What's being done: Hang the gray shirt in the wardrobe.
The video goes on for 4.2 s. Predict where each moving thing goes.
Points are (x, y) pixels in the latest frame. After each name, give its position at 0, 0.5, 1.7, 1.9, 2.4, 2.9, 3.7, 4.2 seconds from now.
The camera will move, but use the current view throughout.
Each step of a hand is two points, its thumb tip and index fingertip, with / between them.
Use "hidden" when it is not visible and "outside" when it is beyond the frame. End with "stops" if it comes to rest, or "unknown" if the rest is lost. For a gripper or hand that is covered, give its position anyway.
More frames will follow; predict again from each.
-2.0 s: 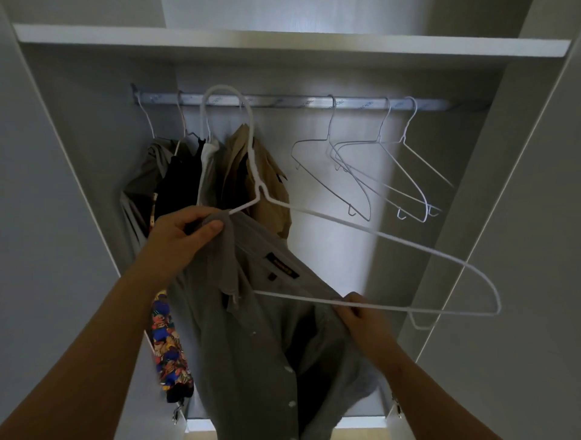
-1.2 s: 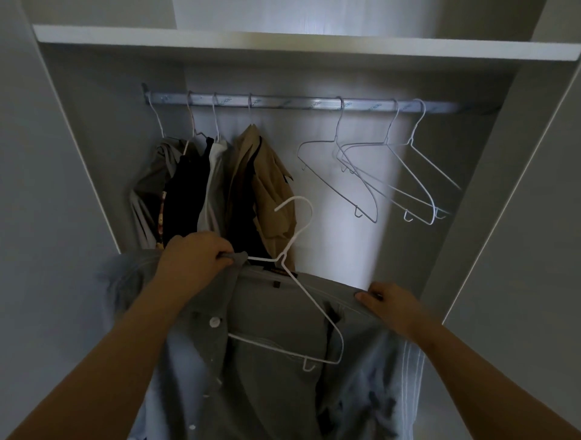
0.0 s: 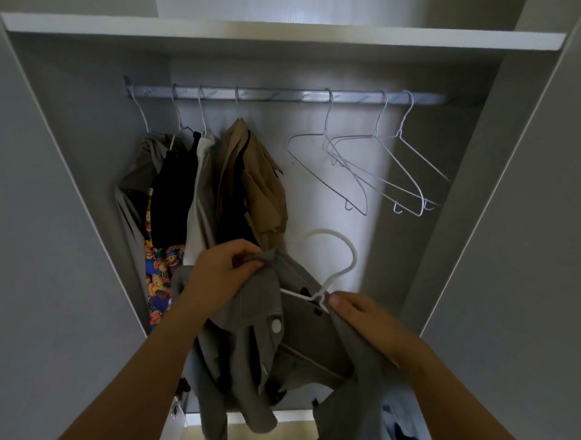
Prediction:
gray shirt: (295, 354) (294, 348) (320, 343) (336, 350) (365, 367) (331, 308) (299, 208) (284, 226)
white wire hanger: (313, 322) (322, 303) (340, 290) (364, 302) (400, 315) (334, 241) (286, 110) (278, 123)
left hand: (259, 259)/(264, 253) (283, 303)/(285, 302) (319, 264)/(325, 256) (337, 268)/(336, 265) (350, 279)/(359, 280) (300, 219)/(309, 218) (249, 150)/(252, 142) (249, 172)/(243, 143)
right hand: (327, 289)/(317, 311) (328, 284)/(336, 295) (370, 262)/(377, 293) (400, 269)/(404, 306) (430, 301)/(429, 321) (352, 246)/(344, 250) (289, 131)/(283, 135) (270, 163)/(276, 152)

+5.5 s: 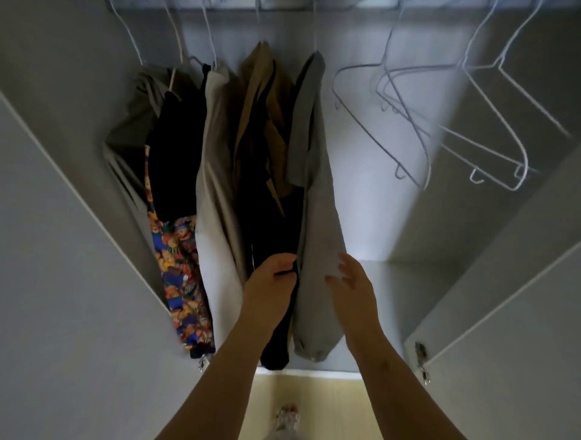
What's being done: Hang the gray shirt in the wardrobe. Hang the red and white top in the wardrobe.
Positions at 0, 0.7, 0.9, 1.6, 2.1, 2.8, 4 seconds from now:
left hand: (291, 273)/(297, 256) outside outside unknown
right hand: (328, 274)/(337, 251) outside outside unknown

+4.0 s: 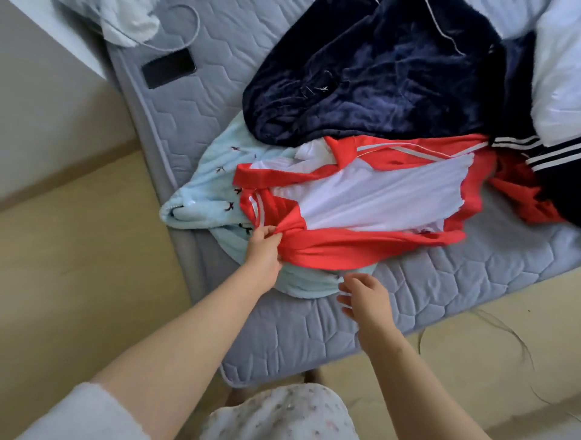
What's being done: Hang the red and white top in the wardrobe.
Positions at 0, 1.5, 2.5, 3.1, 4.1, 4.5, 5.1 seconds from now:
red and white top: (363, 200) (8, 379) (56, 399) (101, 365) hidden outside outside
left hand: (279, 235)/(281, 231) outside outside outside unknown
right hand: (345, 282)/(342, 277) outside unknown

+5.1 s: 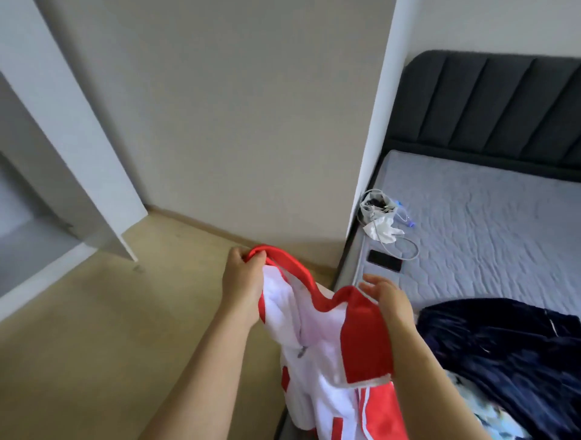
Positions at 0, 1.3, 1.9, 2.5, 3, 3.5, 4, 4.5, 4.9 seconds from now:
red and white top: (327, 349) outside outside outside outside outside outside outside outside
left hand: (258, 249)/(255, 255) outside outside outside outside outside outside outside outside
right hand: (367, 284)/(358, 274) outside outside outside outside outside outside outside outside

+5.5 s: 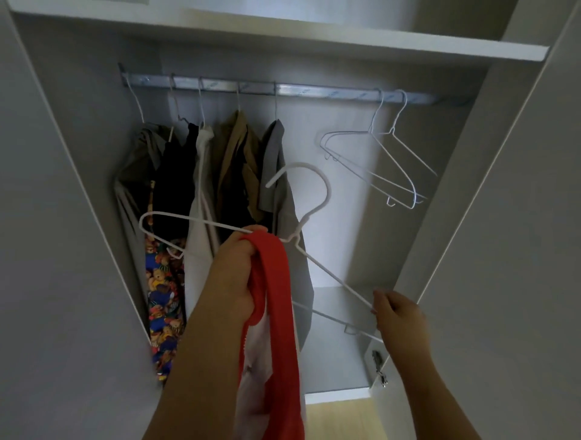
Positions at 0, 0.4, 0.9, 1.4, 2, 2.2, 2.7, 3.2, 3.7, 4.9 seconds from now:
red and white top: (271, 345) (295, 376) (275, 378) (257, 382) (282, 386) (290, 389) (296, 390) (265, 365) (252, 363) (283, 377)
white wire hanger: (286, 268) (303, 301) (339, 336) (375, 350) (347, 368) (357, 362) (377, 337) (327, 271) (322, 284) (261, 316)
left hand: (259, 236)/(269, 230) (288, 270)/(299, 263) (230, 298)/(232, 296) (202, 281)/(216, 284) (310, 309)/(323, 291) (346, 324)/(347, 290) (323, 286)/(314, 270) (257, 257)/(250, 259) (239, 263)/(231, 251) (217, 275)/(211, 298)
right hand: (377, 289)/(373, 315) (339, 301)/(328, 290) (356, 292)/(349, 299) (398, 293)/(415, 328) (346, 304)/(355, 338) (358, 296)/(354, 328) (373, 279)/(377, 289) (356, 321)/(351, 328) (318, 342)/(309, 339) (425, 275)/(374, 301)

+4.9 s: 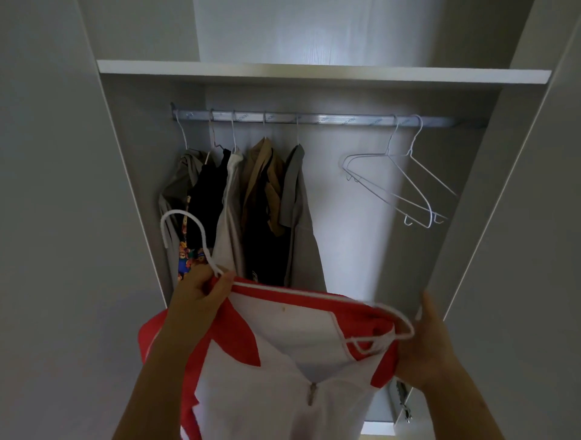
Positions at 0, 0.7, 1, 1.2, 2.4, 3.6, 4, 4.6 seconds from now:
red and white top: (277, 363) (271, 365) (278, 368) (283, 369) (292, 369) (327, 376) (321, 384) (386, 406)
white wire hanger: (263, 308) (261, 307) (259, 310) (263, 311) (288, 311) (340, 316) (332, 314) (401, 359)
left hand: (228, 269)/(222, 288) (239, 268)/(239, 268) (236, 275)/(240, 277) (243, 276)/(246, 275) (285, 284)/(285, 280) (332, 291)/(319, 289) (314, 289)/(308, 288) (340, 308)/(347, 301)
right hand: (419, 283)/(370, 306) (372, 286)/(398, 284) (371, 303)/(371, 315) (384, 302)/(392, 313) (343, 288)/(337, 296) (382, 272)/(378, 305) (354, 296)/(359, 295) (417, 353)/(439, 377)

